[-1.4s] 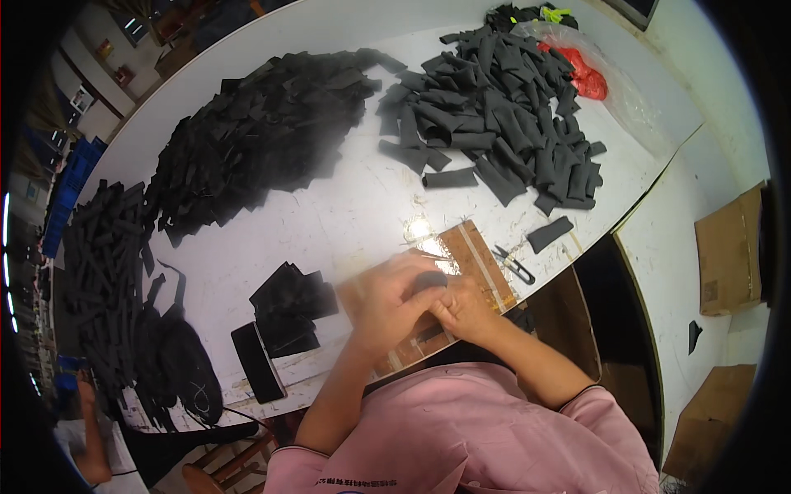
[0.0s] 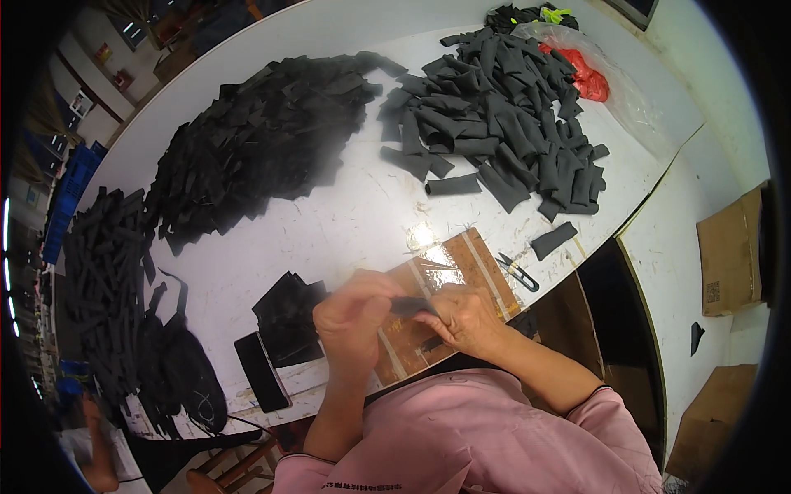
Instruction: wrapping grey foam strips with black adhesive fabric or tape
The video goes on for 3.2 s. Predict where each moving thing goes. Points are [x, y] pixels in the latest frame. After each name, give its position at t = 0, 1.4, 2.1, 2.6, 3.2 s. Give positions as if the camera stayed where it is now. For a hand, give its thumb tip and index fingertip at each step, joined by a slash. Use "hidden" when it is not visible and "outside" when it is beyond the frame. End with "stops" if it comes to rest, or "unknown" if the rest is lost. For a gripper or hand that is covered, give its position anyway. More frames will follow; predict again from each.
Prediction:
dark grey fabric sleeve: hidden [376, 301] [388, 305] [390, 331] [400, 343]
left hand: [388, 300]/[390, 297] [353, 290]/[349, 284] [365, 334]/[366, 329] [373, 338]/[367, 331] [385, 357]/[378, 332]
right hand: [418, 321]/[437, 317] [373, 311]/[366, 317] [384, 318]/[384, 329] [392, 336]/[395, 328] [406, 342]/[407, 350]

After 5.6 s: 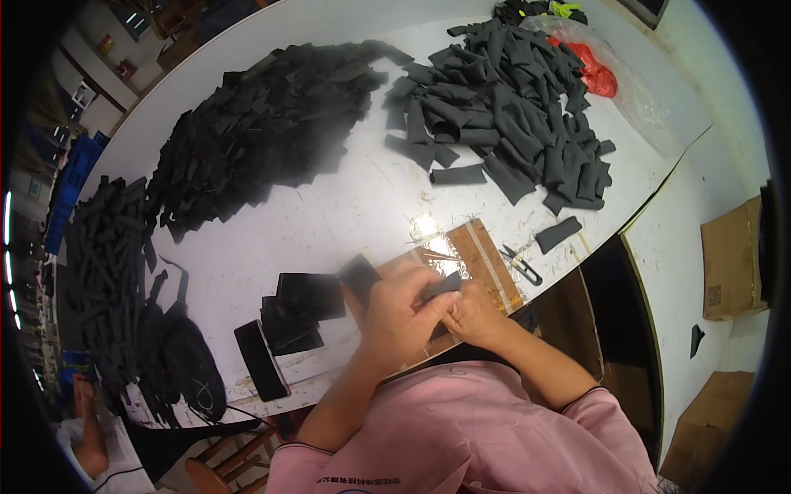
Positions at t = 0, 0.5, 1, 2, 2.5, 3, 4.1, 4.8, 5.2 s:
dark grey fabric sleeve: [440, 288] [404, 260] [496, 111] stops
dark grey fabric sleeve: [361, 278] [361, 278] [347, 290] [421, 375] [431, 372] [429, 373] [413, 320] [445, 315] [409, 282]
left hand: [445, 304]/[444, 291] [377, 291]/[373, 280] [380, 309]/[379, 302] [404, 369]/[412, 361] [409, 355]/[412, 351] [407, 367]/[412, 362] [399, 341]/[395, 321] [404, 308]/[410, 268] [386, 273]/[401, 255]
right hand: [429, 308]/[431, 301] [435, 281]/[453, 287] [432, 326]/[438, 346] [433, 370]/[435, 357] [439, 365]/[442, 359] [434, 366]/[436, 357] [423, 331]/[424, 338] [442, 273]/[443, 290] [420, 266]/[420, 283]

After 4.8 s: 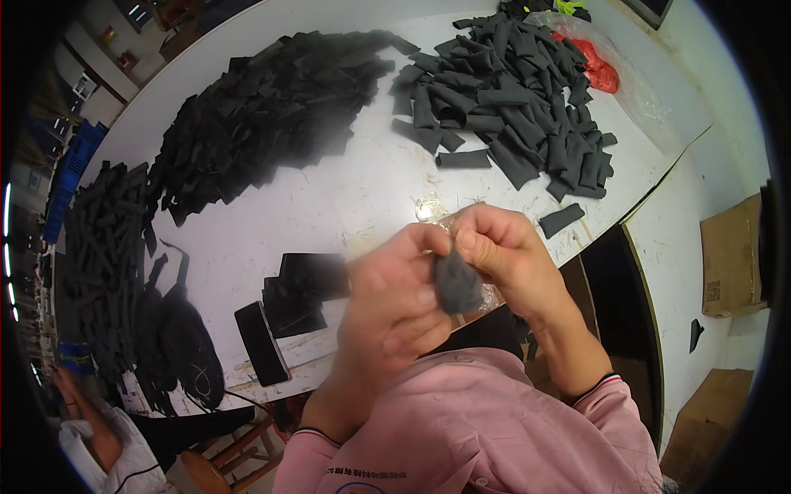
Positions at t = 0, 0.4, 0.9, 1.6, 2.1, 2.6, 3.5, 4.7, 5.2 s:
dark grey fabric sleeve: [457, 282] [419, 254] [434, 264] [453, 258] [428, 271] hidden hidden hidden hidden
dark grey fabric sleeve: hidden hidden hidden hidden hidden hidden [399, 310] [415, 287] [432, 339]
left hand: [419, 270]/[424, 230] [395, 245]/[412, 226] [424, 263]/[426, 244] [462, 273]/[460, 263] [413, 265]/[422, 251] [289, 254]/[280, 250] [363, 310]/[365, 303] [404, 316]/[397, 302] [424, 345]/[438, 303]
right hand: [456, 236]/[455, 256] [431, 236]/[430, 255] [437, 252]/[433, 256] [443, 288]/[440, 277] [436, 288]/[449, 282] [473, 222]/[461, 242] [411, 312]/[409, 302] [424, 320]/[424, 320] [443, 307]/[440, 313]

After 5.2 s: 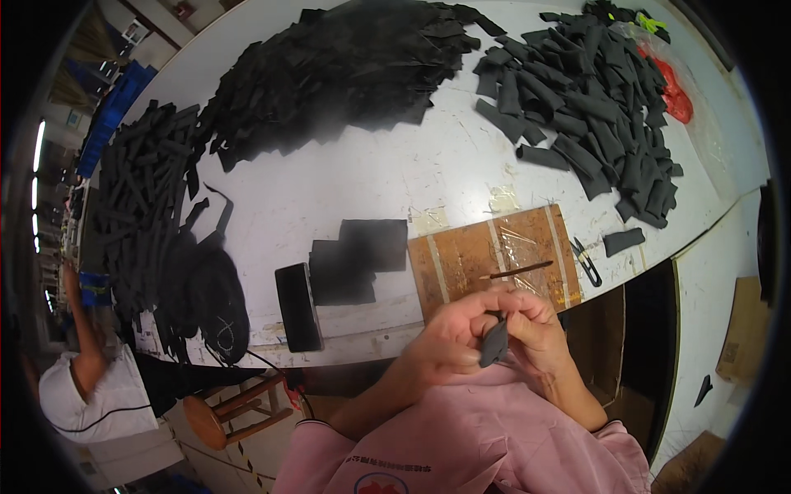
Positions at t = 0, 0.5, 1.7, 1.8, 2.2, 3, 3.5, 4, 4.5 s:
dark grey fabric sleeve: [494, 341] [534, 306] [513, 276] [504, 277] [500, 269] [507, 269] [520, 273] [521, 274] [495, 266]
left hand: [486, 347]/[509, 305] [517, 293]/[514, 279] [500, 271]/[499, 244] [489, 269]/[492, 242] [498, 266]/[502, 255] [537, 276]/[534, 275] [534, 283]/[542, 266] [527, 271]/[538, 262] [475, 257]/[481, 252]
right hand: [512, 310]/[505, 314] [546, 287]/[548, 288] [514, 257]/[513, 270] [512, 258]/[508, 272] [512, 294]/[526, 257] [506, 282]/[501, 263] [502, 282]/[500, 270] [501, 283]/[505, 281] [499, 281]/[517, 279]

